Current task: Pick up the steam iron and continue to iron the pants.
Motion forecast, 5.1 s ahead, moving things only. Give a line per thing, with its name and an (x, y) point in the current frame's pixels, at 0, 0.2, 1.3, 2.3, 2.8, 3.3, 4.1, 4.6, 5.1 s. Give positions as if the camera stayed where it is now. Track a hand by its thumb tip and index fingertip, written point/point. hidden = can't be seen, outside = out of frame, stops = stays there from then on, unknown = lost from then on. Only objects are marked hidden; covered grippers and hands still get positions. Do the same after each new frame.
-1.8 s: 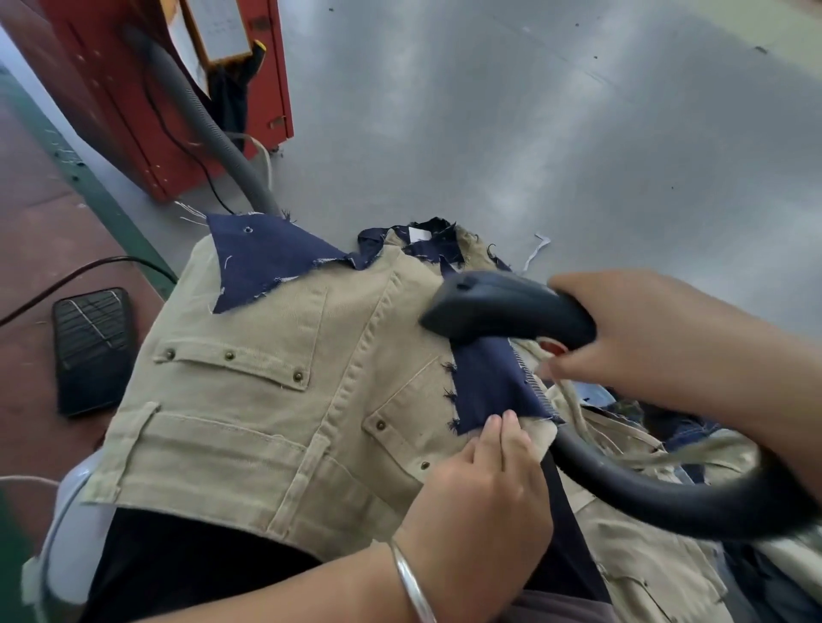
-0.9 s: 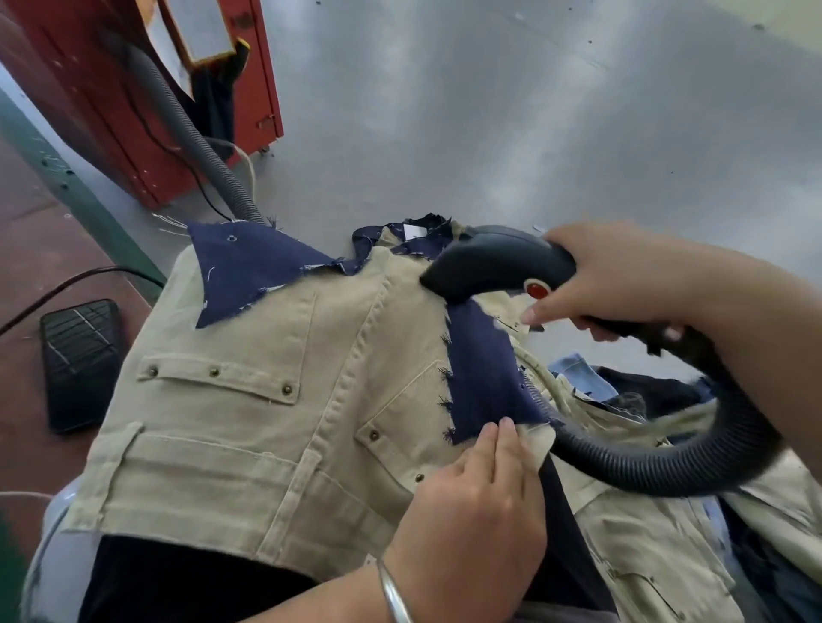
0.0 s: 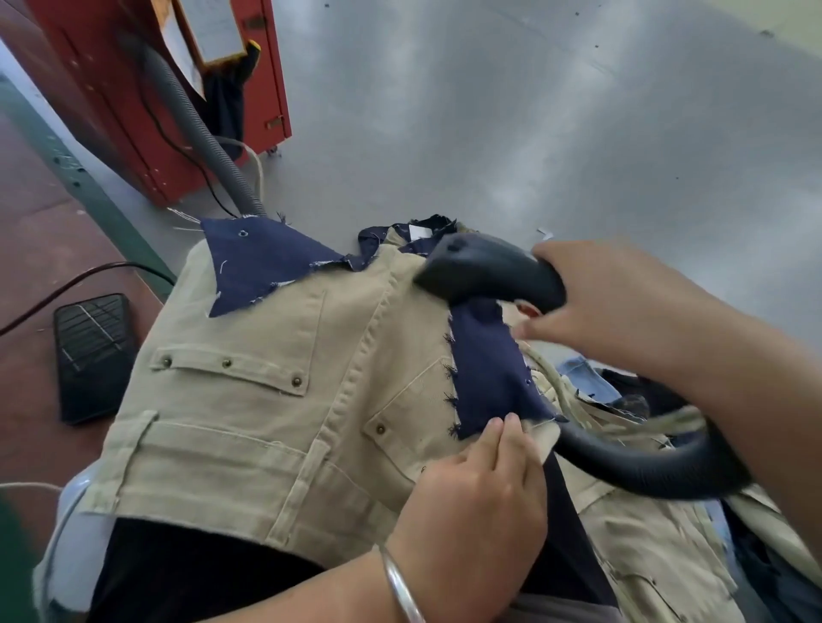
black handheld steam iron with hose: (501, 272) (537, 207) (503, 243) (680, 240) (665, 226) (690, 216) (643, 282) (659, 261) (614, 276)
khaki short pants with navy patches: (327, 396) (332, 393) (332, 392) (344, 385) (340, 432) (369, 404) (429, 426) (453, 441) (470, 434)
left hand: (510, 482)/(520, 473) (509, 477)/(530, 471) (497, 478)/(508, 459) (393, 264)/(362, 268) (466, 354)/(382, 311) (558, 383)/(574, 404) (376, 415)/(336, 277) (388, 464)/(427, 420) (455, 260)/(421, 239)
right hand: (512, 324)/(537, 302) (527, 261)/(550, 239) (505, 285)/(529, 265) (695, 330)/(712, 284) (673, 315)/(687, 254) (702, 314)/(705, 242) (659, 363)/(660, 320) (693, 346)/(690, 294) (608, 372)/(625, 317)

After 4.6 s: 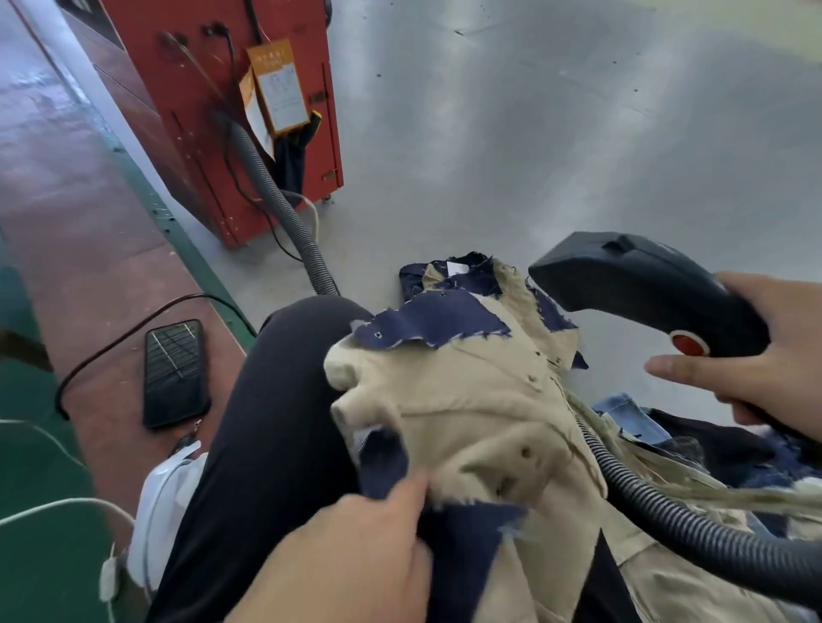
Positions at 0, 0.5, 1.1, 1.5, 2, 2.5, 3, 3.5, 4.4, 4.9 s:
black handheld steam iron with hose: (658, 288) (614, 301) (491, 265) (571, 259) (462, 251) (554, 275) (496, 227) (565, 337) (565, 344) (539, 214)
khaki short pants with navy patches: (469, 450) (488, 448) (509, 421) (511, 418) (504, 414) (502, 421) (511, 435) (510, 448) (508, 449) (511, 441)
left hand: (409, 464)/(447, 430) (475, 289)/(446, 271) (500, 419)/(458, 369) (490, 422)/(452, 378) (493, 412)/(461, 378) (484, 425)/(473, 402) (486, 442)/(489, 429) (489, 447)/(490, 439) (494, 450)/(490, 438) (486, 443)/(492, 441)
right hand: (684, 363)/(697, 320) (610, 388)/(627, 339) (501, 302)/(513, 281) (576, 327)/(585, 287) (472, 282)/(484, 261) (570, 345)/(557, 295) (507, 266)/(526, 245) (572, 410)/(581, 361) (555, 418)/(602, 380) (527, 272)/(557, 252)

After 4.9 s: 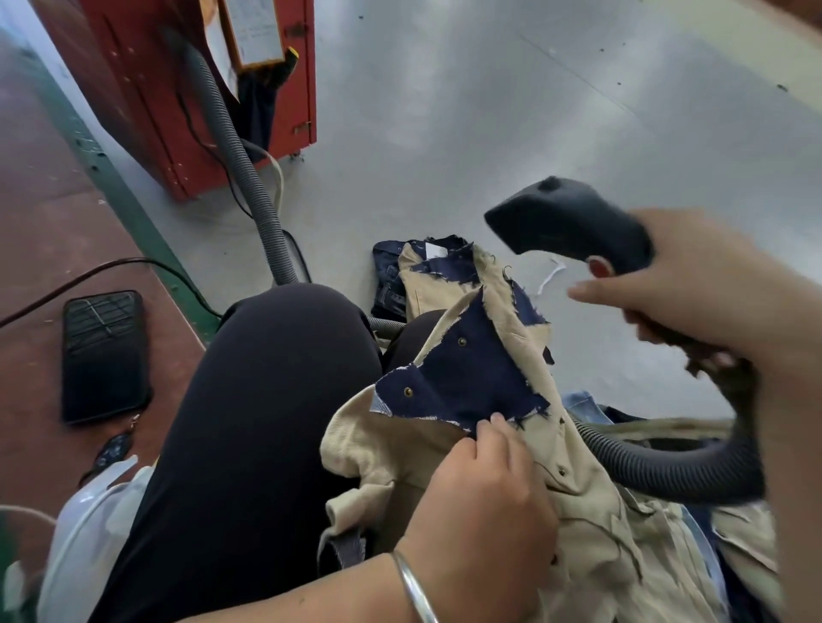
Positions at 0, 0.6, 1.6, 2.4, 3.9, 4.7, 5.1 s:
black handheld steam iron with hose: (584, 225) (551, 342) (586, 351) (699, 319) (602, 388) (608, 451) (494, 331)
khaki short pants with navy patches: (520, 475) (509, 476) (515, 470) (489, 488) (478, 380) (459, 381) (466, 380)
left hand: (497, 480)/(493, 469) (502, 491)/(483, 472) (467, 445)/(467, 410) (460, 403)/(438, 373) (514, 503)/(509, 453) (483, 529)/(493, 478) (489, 524)/(489, 468)
right hand: (561, 291)/(597, 271) (548, 412)/(597, 380) (570, 420)/(616, 401) (656, 387)/(711, 389) (585, 461)/(635, 440) (604, 537)/(643, 473) (501, 377)/(526, 346)

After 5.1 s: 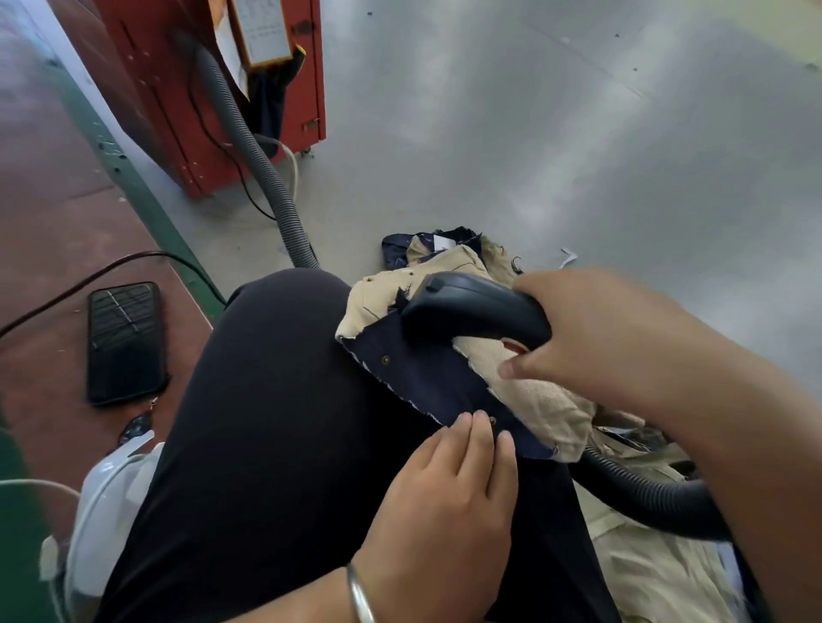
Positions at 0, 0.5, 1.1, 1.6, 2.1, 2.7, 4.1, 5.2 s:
black handheld steam iron with hose: (485, 310) (626, 263) (560, 339) (604, 267) (492, 270) (636, 263) (656, 215) (584, 230)
khaki short pants with navy patches: (462, 360) (468, 351) (465, 354) (469, 347) (468, 349) (471, 342) (509, 400) (499, 377)
left hand: (483, 496)/(485, 445) (494, 451)/(512, 419) (506, 459)/(512, 415) (515, 458)/(513, 421) (506, 459)/(506, 420) (568, 391)/(574, 407) (511, 499)/(526, 489) (509, 496)/(527, 453)
right hand: (493, 354)/(517, 324) (597, 340)/(634, 311) (555, 415)/(599, 382) (593, 351)/(621, 307) (503, 328)/(525, 299) (634, 339)/(647, 300) (641, 297)/(672, 258) (563, 315)/(602, 272)

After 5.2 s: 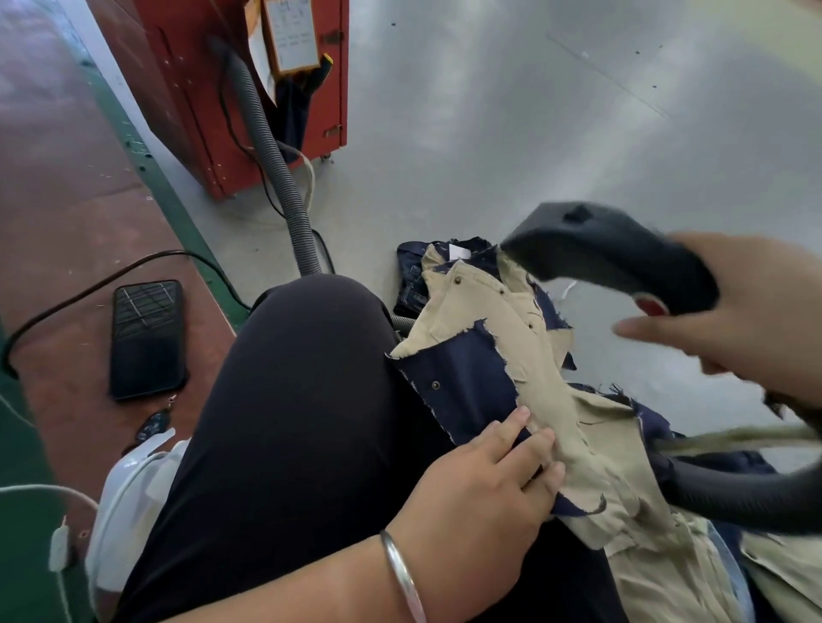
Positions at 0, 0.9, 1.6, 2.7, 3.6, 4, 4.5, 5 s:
black handheld steam iron with hose: (620, 252) (679, 234) (531, 262) (686, 236) (725, 255) (735, 437) (607, 369) (644, 332)
khaki short pants with navy patches: (520, 392) (526, 395) (526, 396) (527, 397) (535, 424) (570, 475) stops
left hand: (529, 513)/(547, 471) (544, 539)/(563, 494) (549, 539)/(565, 496) (544, 533)/(566, 495) (524, 537)/(537, 563) outside/(572, 573) (566, 556)/(533, 520) (568, 556)/(531, 525)
right hand: (597, 335)/(636, 294) (651, 303)/(690, 274) (522, 315)/(564, 294) (672, 318)/(703, 282) (687, 327)/(724, 292) (747, 527)/(766, 486) (587, 439)/(632, 411) (641, 412)/(664, 360)

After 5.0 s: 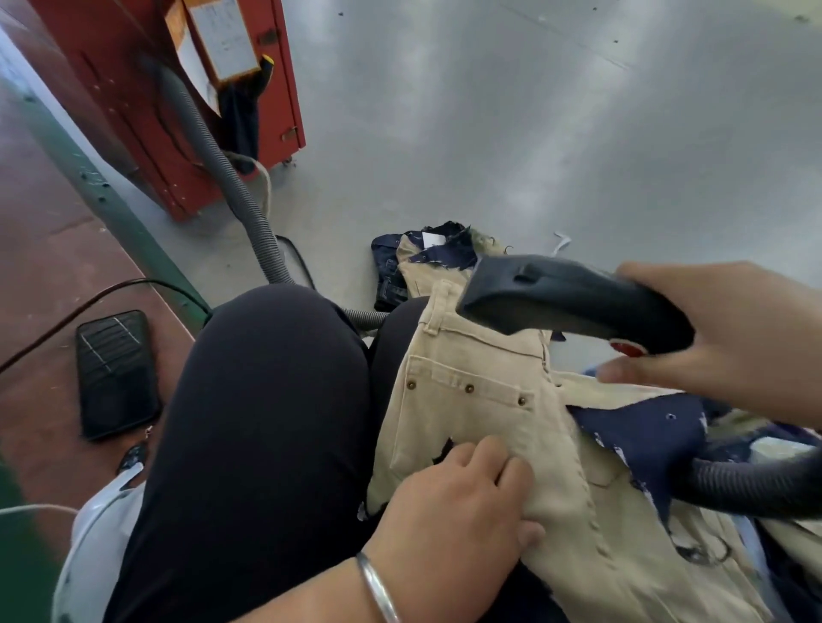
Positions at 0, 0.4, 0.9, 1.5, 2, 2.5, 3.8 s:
black handheld steam iron with hose: (584, 301) (446, 281) (686, 226) (684, 262) (496, 352) (502, 222) (532, 338)
khaki short pants with navy patches: (533, 450) (522, 446) (537, 477) (420, 479) (378, 449) (389, 445) (411, 437)
left hand: (541, 535)/(504, 509) (543, 561)/(501, 512) (468, 412)/(424, 305) (351, 489)/(359, 434) (583, 575)/(548, 503) (583, 537)/(558, 479) (570, 518)/(562, 509)
right hand: (588, 383)/(609, 326) (451, 333)/(473, 294) (696, 302)/(718, 265) (724, 349)/(723, 285) (493, 395)/(520, 338) (506, 307)/(523, 264) (534, 422)/(547, 359)

